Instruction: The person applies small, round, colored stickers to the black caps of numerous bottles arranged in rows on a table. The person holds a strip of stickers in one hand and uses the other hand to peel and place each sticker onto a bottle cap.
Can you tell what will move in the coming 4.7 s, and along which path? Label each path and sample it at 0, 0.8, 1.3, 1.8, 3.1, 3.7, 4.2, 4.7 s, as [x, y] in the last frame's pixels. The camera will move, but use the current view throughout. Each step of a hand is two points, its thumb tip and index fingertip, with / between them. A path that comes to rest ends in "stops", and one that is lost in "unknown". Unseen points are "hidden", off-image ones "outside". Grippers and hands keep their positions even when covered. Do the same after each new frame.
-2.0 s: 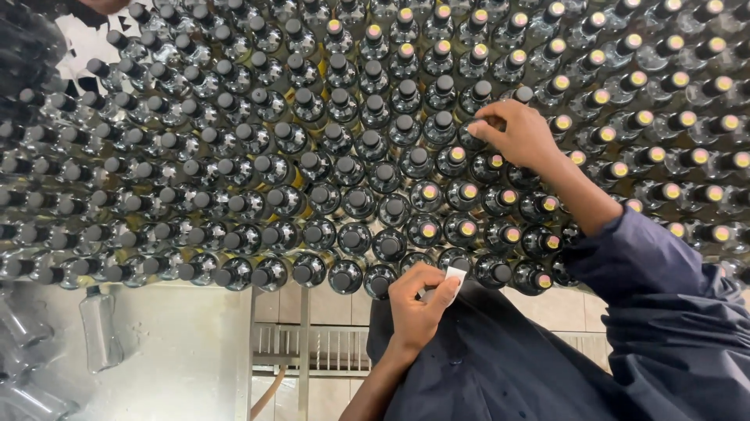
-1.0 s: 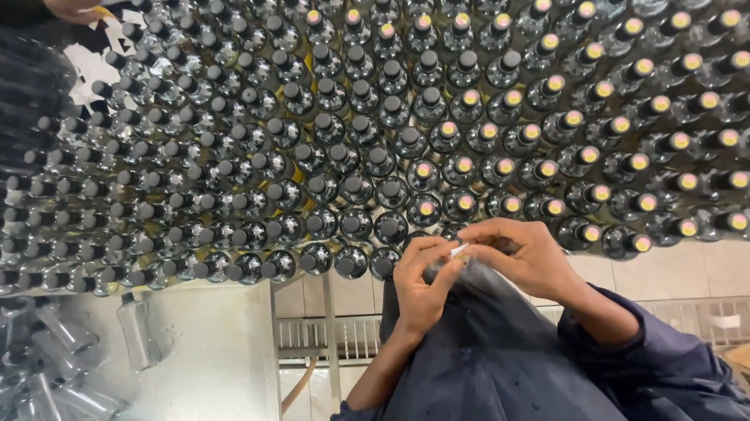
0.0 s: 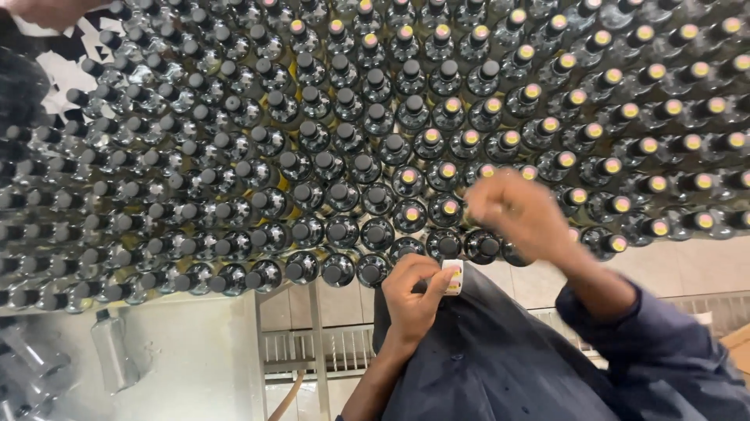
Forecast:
white sticker strip: [452, 276] [444, 272] [442, 270] [451, 268] [512, 249] [476, 257] [427, 266] [427, 262]
round pink-yellow sticker: [468, 213] [488, 67] [487, 66] hidden [490, 67] stops
round pink-yellow sticker: hidden hidden hidden hidden hidden [474, 204] [395, 143] [395, 142]
left hand: [450, 264]/[444, 280] [441, 270]/[438, 278] [440, 265]/[437, 274] [449, 264]/[447, 275] [519, 248]/[510, 257] [485, 250]/[471, 273] [429, 264]/[429, 281] [428, 260]/[426, 279]
right hand: [476, 203]/[472, 202] [494, 57]/[491, 71] [490, 61]/[489, 62] [490, 49]/[509, 72] [516, 254]/[509, 243] [469, 200]/[469, 195] [393, 135]/[401, 145] [394, 139]/[395, 139]

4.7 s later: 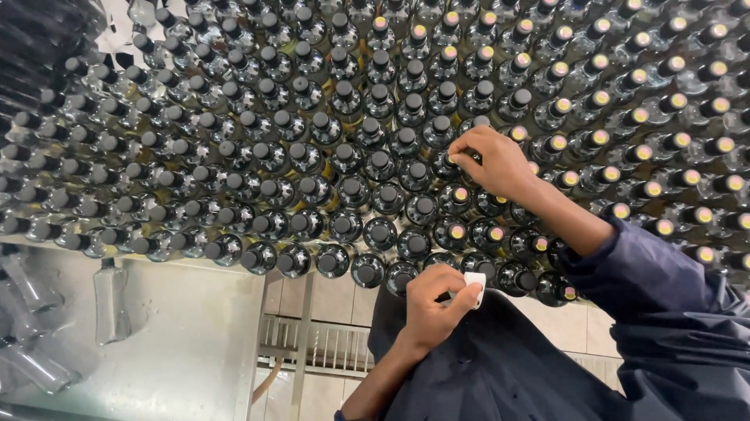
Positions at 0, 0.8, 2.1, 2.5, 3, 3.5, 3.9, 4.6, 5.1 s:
white sticker strip: [475, 285] [461, 280] [471, 268] [465, 267] [455, 262] [459, 261] [460, 264] stops
round pink-yellow sticker: hidden hidden [468, 261] [493, 118] [480, 123] stops
left hand: [477, 284]/[468, 301] [468, 273]/[458, 298] [475, 265]/[471, 280] [467, 271]/[465, 285] [457, 262]/[454, 279] [461, 263]/[459, 277] [461, 266]/[461, 282] stops
right hand: [454, 155]/[453, 155] [456, 212]/[451, 203] [473, 257]/[468, 254] [496, 112]/[493, 121] [482, 118]/[484, 125] [483, 115]/[487, 94] [481, 121]/[484, 130] [481, 122]/[483, 121] [480, 109]/[482, 121]

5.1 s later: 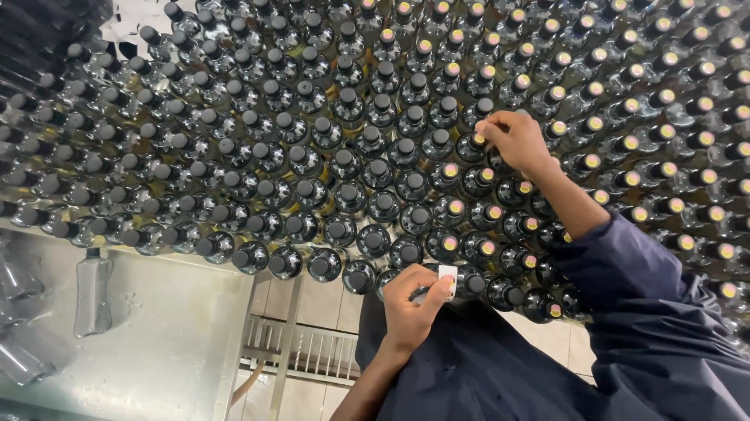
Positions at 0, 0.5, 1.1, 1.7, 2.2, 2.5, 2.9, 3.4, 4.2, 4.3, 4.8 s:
white sticker strip: [448, 277] [455, 270] [449, 278] [472, 322] [457, 318] [460, 320] [460, 320] [459, 318] [441, 296] [443, 293] [438, 302]
round pink-yellow sticker: hidden hidden [467, 267] [422, 220] [420, 219] stops
left hand: [449, 279]/[447, 294] [461, 268]/[452, 285] [467, 272]/[463, 272] [477, 319]/[466, 328] [464, 315]/[454, 321] [466, 314]/[457, 321] [466, 314]/[457, 319] [466, 313]/[456, 319] [450, 296]/[433, 308] [453, 296]/[434, 300] [436, 297]/[438, 293]
right hand: [480, 125]/[481, 137] [459, 281]/[451, 257] [472, 268]/[465, 258] [421, 217]/[424, 223] [420, 216]/[423, 219] [424, 213]/[425, 218] [422, 213]/[424, 218] [417, 215]/[415, 176] [446, 301]/[440, 284] [448, 300]/[442, 284] [443, 303]/[440, 294]

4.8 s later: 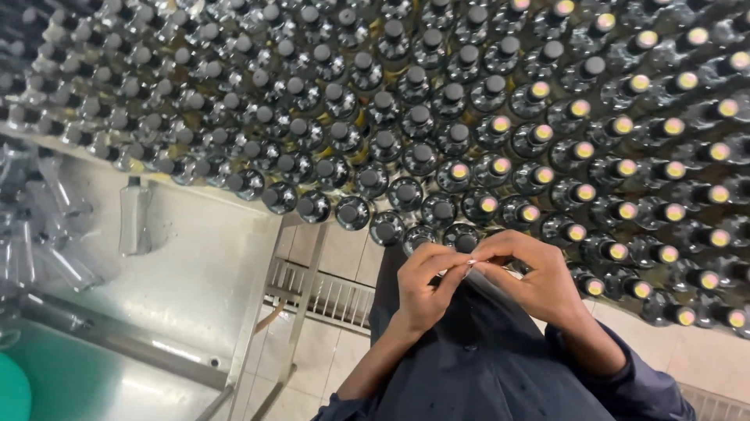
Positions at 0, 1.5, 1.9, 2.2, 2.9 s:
white sticker strip: [470, 264] [427, 258] [431, 258] [437, 298] [407, 397]
round pink-yellow sticker: [471, 262] [444, 211] stops
left hand: [469, 258]/[472, 255] [427, 251]/[424, 262] [432, 251]/[426, 264] [439, 291]/[432, 300] [391, 399]/[396, 409]
right hand: [475, 265]/[473, 256] [450, 213]/[448, 207] [443, 208]/[453, 201] [459, 221]/[462, 221] [409, 362]/[407, 362]

